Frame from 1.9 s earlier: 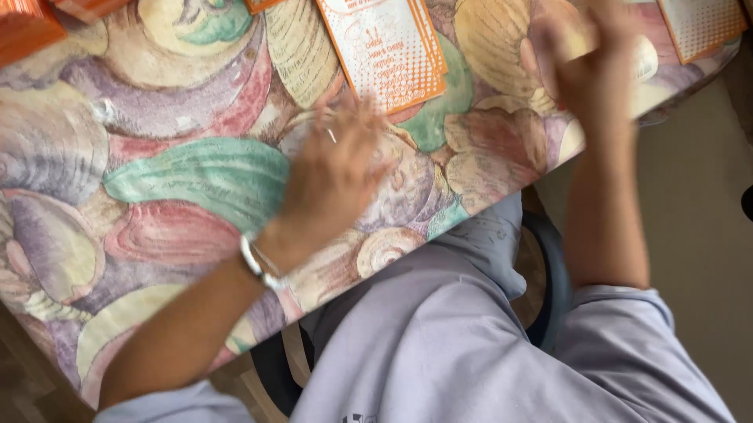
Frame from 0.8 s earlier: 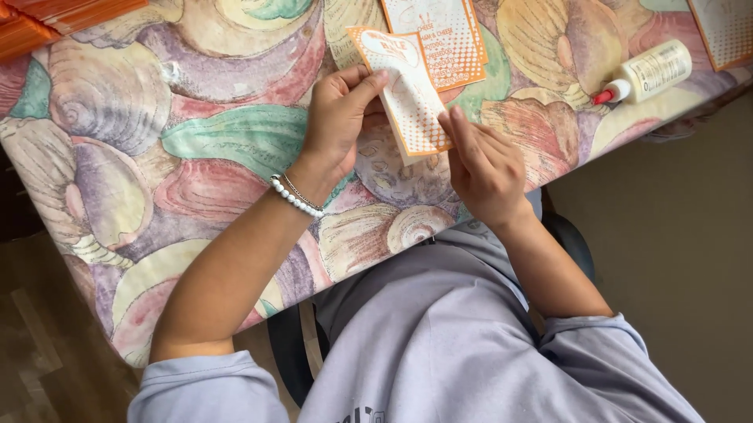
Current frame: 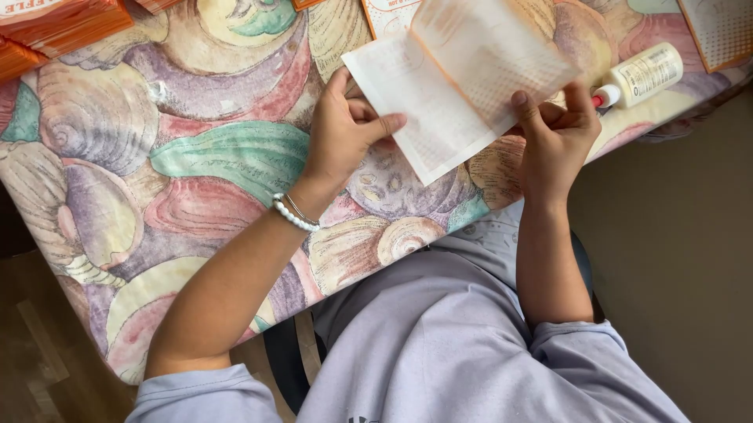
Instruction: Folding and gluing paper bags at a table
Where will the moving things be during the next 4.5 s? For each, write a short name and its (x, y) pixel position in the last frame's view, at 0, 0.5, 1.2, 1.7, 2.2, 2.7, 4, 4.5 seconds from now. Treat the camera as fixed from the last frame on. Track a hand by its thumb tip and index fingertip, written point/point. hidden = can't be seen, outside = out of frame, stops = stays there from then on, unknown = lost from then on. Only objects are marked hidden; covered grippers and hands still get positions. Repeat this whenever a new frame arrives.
orange and white printed paper bag: (453, 85) (459, 96) (454, 92) (454, 96) (452, 98) (453, 100) stops
white glue bottle with red nozzle: (641, 76) (641, 76) (730, 69) (505, 163) (522, 158) (518, 160) (546, 145) (521, 168)
left hand: (404, 120)/(367, 67) (436, 135)/(453, 91) (445, 165)/(469, 122) (432, 189)/(468, 138) stops
right hand: (518, 94)/(536, 82) (632, 86)/(698, 82) (722, 78)/(717, 53) (467, 168)/(491, 168) (487, 153)/(509, 158) (486, 153)/(512, 157) (517, 139)/(565, 139) (497, 159)/(530, 166)

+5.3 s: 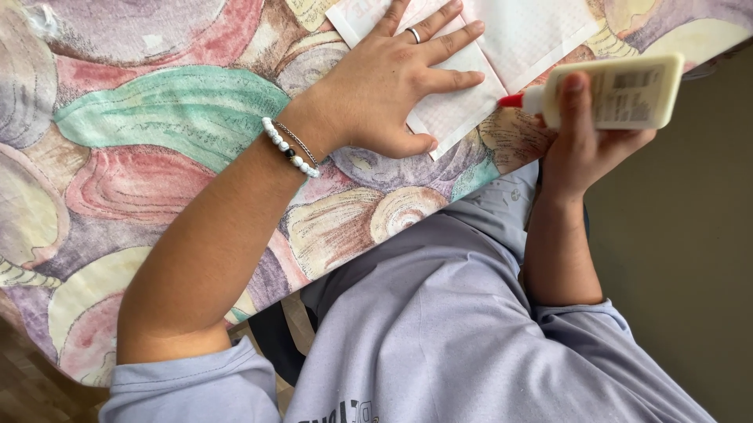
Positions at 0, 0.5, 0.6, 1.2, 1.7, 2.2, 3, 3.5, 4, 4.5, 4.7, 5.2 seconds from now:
orange and white printed paper bag: (468, 41) (450, 81) (452, 74) (454, 86) (460, 73) (463, 74) (462, 74) (462, 74) (460, 72) (460, 69) (458, 72) (466, 74)
white glue bottle with red nozzle: (604, 93) (712, 87) (716, 102) (560, 175) (533, 176) (542, 174) (555, 163) (599, 138) (663, 111) (644, 112) (682, 99) (693, 29)
left hand: (434, 147)/(483, 77) (437, 129)/(476, 72) (450, 131)/(485, 74) (465, 160)/(489, 106) (457, 157)/(485, 117) (447, 164)/(484, 117) (446, 165)/(485, 117) (445, 165)/(485, 116) (447, 166)/(486, 117) (446, 166)/(486, 116) (444, 167)/(484, 117) (449, 168)/(480, 145)
right hand: (581, 77)/(632, 93) (731, 84)/(697, 72) (724, 94)/(704, 94) (515, 167)/(536, 155) (492, 169)/(517, 152) (506, 160)/(541, 146) (527, 150)/(602, 150) (574, 128)/(641, 136) (637, 99)/(679, 114) (628, 98)/(667, 112) (662, 80)/(692, 94) outside

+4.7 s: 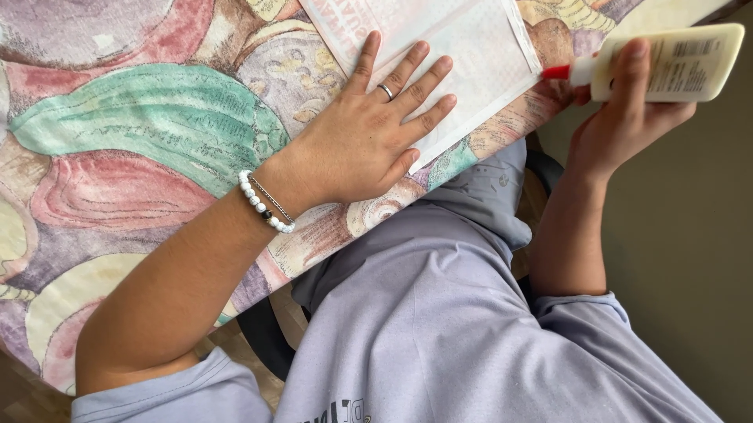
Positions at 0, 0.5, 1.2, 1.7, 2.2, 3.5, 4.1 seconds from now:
orange and white printed paper bag: (424, 53) (432, 54) (470, 83) (419, 94) (427, 153) (452, 106) (457, 113)
white glue bottle with red nozzle: (659, 67) outside outside stops
left hand: (418, 153)/(455, 99) (422, 154)/(453, 128) (421, 159)/(457, 150) (345, 3)/(342, 81) (391, 90)/(394, 109) (402, 87)/(406, 65) (391, 85)/(396, 76)
right hand: (638, 48)/(671, 61) outside (505, 46)/outside (479, 90)/(493, 66) (504, 106)/(479, 120) (519, 49)/outside (510, 66)/outside

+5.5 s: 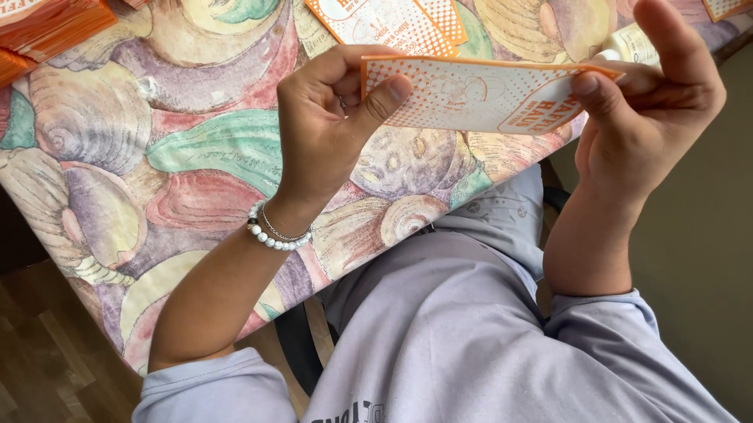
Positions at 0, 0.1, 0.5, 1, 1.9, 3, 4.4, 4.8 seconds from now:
orange and white printed paper bag: (485, 94) (486, 97) (489, 103) (488, 110) (463, 146) (479, 138) hidden hidden
left hand: (403, 80)/(398, 69) (399, 77)/(396, 63) (390, 74)/(396, 72) (394, 74)/(397, 77) (433, 199)/(432, 142) (430, 200)/(438, 146) (446, 216)/(457, 167) (446, 215)/(458, 167)
right hand: (578, 77)/(654, 9) (580, 77)/(657, 8) (587, 78)/(664, 7) (579, 68)/(630, 13) (465, 114)/(447, 109) (561, 81)/(533, 75) unknown

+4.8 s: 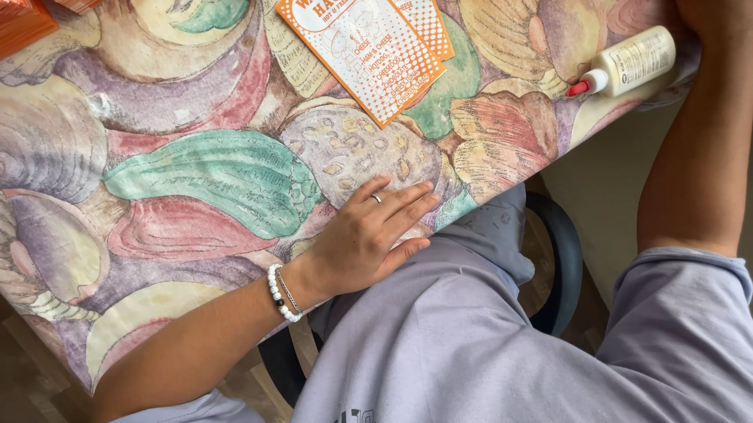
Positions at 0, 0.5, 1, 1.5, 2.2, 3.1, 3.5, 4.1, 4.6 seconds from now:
orange and white printed paper bag: (362, 49) (362, 49) (388, 54) (388, 108) (392, 103) (400, 105) (400, 111) (393, 114) (395, 120)
white glue bottle with red nozzle: (631, 62) (631, 62) (631, 62) (631, 62) (626, 74) (729, 26) (513, 138) (471, 159) (485, 150)
left hand: (433, 242)/(445, 194) (409, 185)/(407, 133) (413, 144)/(408, 87) (352, 87)/(319, 41) (383, 165)/(396, 121) (395, 169)/(416, 119) (396, 175)/(419, 131) (392, 184)/(419, 133) (395, 182)/(419, 131)

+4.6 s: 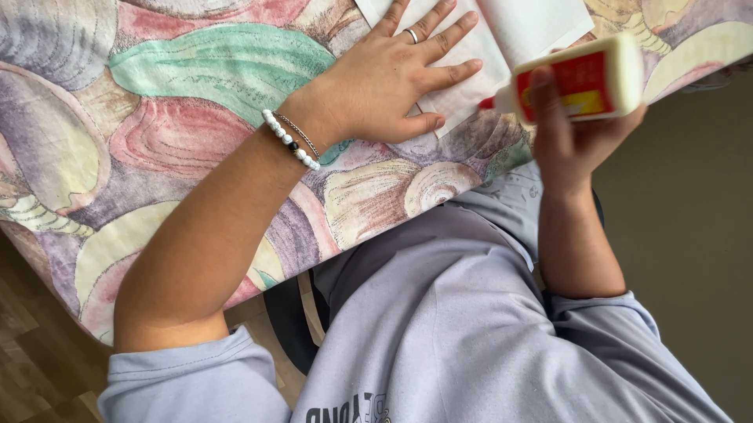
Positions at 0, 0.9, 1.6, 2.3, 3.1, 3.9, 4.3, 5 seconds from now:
orange and white printed paper bag: (476, 29) (480, 34) (480, 33) (479, 48) (480, 61) stops
white glue bottle with red nozzle: (569, 82) (609, 72) (630, 65) (729, 106) (576, 137) (592, 133) (615, 126) (636, 118)
left hand: (443, 122)/(479, 64) (439, 122)/(480, 64) (443, 125)/(480, 65) (475, 74)/(513, 55) (457, 151)/(490, 102) stops
right hand: (537, 75)/(578, 77) (580, 56)/(595, 70) (617, 51)/(646, 65) (700, 96)/(711, 81) (531, 130)/(552, 121) (557, 121)/(594, 118) (590, 114)/(633, 113) (622, 105)/(657, 125)

